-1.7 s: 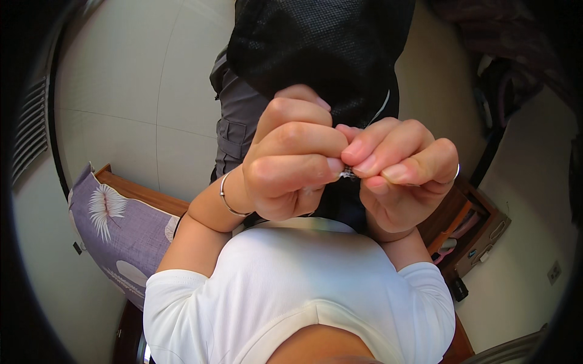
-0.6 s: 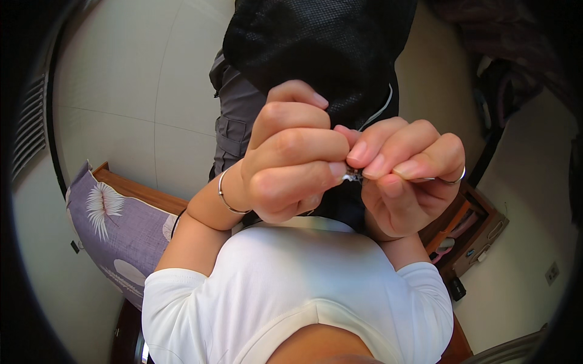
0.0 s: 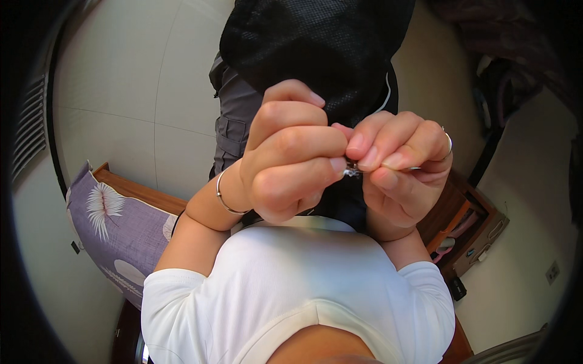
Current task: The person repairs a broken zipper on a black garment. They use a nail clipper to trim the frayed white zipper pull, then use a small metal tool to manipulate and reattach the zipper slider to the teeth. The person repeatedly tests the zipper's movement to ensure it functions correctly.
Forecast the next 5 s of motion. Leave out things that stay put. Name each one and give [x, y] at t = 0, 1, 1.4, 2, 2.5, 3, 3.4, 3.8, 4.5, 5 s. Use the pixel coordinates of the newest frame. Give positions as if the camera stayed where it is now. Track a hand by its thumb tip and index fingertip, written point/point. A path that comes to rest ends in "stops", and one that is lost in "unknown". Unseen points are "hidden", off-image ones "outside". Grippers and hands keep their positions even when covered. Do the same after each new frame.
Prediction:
black garment with white zipper: [316, 48] [304, 44] [310, 47] [307, 54] [299, 52] [307, 59] [306, 63] stops
small metal zipper slider: [353, 167] [315, 151] [291, 123] [306, 149] [300, 149] [321, 170] [339, 172] [345, 171] [343, 176] [339, 177]
left hand: [353, 163]/[334, 169] [308, 140]/[301, 148] [283, 123]/[275, 119] [290, 139]/[282, 140] [287, 145]/[274, 147] [307, 156]/[304, 169] [325, 158]/[324, 173] [333, 161]/[325, 170] [329, 171]/[322, 182] [333, 174]/[323, 183]
right hand: [366, 178]/[397, 173] [380, 155]/[417, 149] [429, 159]/[449, 149] [303, 155]/[306, 141] [313, 153]/[317, 139] [360, 188]/[377, 182] [366, 176]/[378, 170] [358, 173]/[383, 153] [348, 187]/[386, 186] [340, 194]/[385, 186]

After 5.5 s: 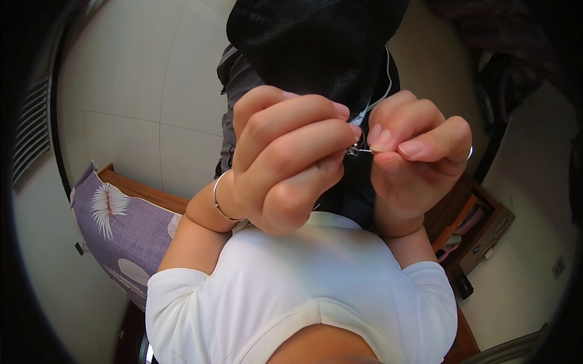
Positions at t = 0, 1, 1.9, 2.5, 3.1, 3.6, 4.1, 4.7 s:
small metal zipper slider: [354, 150] [358, 146] [356, 145] [358, 155] [352, 155] [347, 149] [345, 130] hidden
left hand: [340, 150]/[331, 160] [344, 145]/[331, 160] [345, 146]/[331, 169] [346, 153]/[328, 168] [346, 153]/[318, 167] [333, 150]/[325, 147] [315, 129]/[300, 122] [284, 93]/[270, 88]
right hand: [375, 164]/[415, 157] [368, 158]/[405, 160] [360, 157]/[394, 169] [358, 169]/[405, 162] [361, 161]/[401, 151] [350, 165]/[392, 167] [352, 148]/[401, 144] [404, 133]/[415, 128]

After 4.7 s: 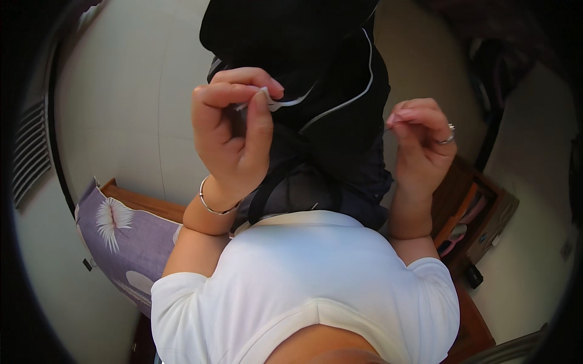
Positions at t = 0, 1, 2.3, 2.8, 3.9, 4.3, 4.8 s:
black garment with white zipper: [291, 41] [300, 55] [299, 56] [303, 57] [299, 73] [299, 72] [305, 64]
small metal zipper slider: hidden hidden hidden [355, 126] [337, 156] [336, 156] [346, 142]
left hand: [266, 95]/[251, 92] [268, 103]/[258, 102] [282, 115]/[285, 116] [299, 128]/[297, 118] [315, 149]/[320, 157] [311, 147]/[318, 153] [316, 144]/[322, 142]
right hand: [391, 124]/[401, 118] [378, 142]/[382, 135] [339, 138]/[337, 132] [366, 140]/[372, 120] [343, 157]/[343, 143] [340, 156]/[339, 146] [351, 146]/[353, 131]

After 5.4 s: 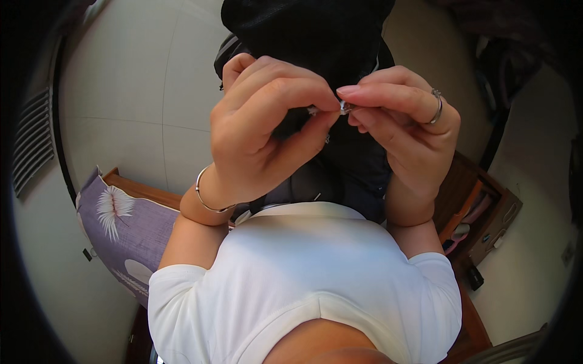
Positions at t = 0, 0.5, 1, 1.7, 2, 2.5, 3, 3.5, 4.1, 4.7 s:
black garment with white zipper: [308, 35] [303, 34] [302, 33] [304, 34] [306, 33] [305, 35] [305, 33] [304, 34] [307, 45] [308, 55]
small metal zipper slider: [345, 107] [346, 98] [339, 97] [341, 94] [342, 99] [342, 103] [341, 105] [341, 104] [347, 126] [348, 137]
left hand: [321, 110]/[325, 103] [317, 107]/[318, 99] [314, 103]/[314, 94] [311, 102]/[311, 89] [304, 105]/[314, 89] [311, 111]/[319, 104] [313, 110]/[322, 108] [313, 113]/[320, 107] [313, 125]/[325, 117] [307, 132]/[323, 130]
right hand: [363, 105]/[350, 100] [354, 102]/[348, 86] [352, 98]/[343, 87] [347, 104]/[354, 86] [345, 108]/[357, 91] [342, 114]/[358, 99] [351, 110]/[356, 100] [351, 108]/[353, 96] [345, 131]/[362, 115] [349, 143]/[359, 128]

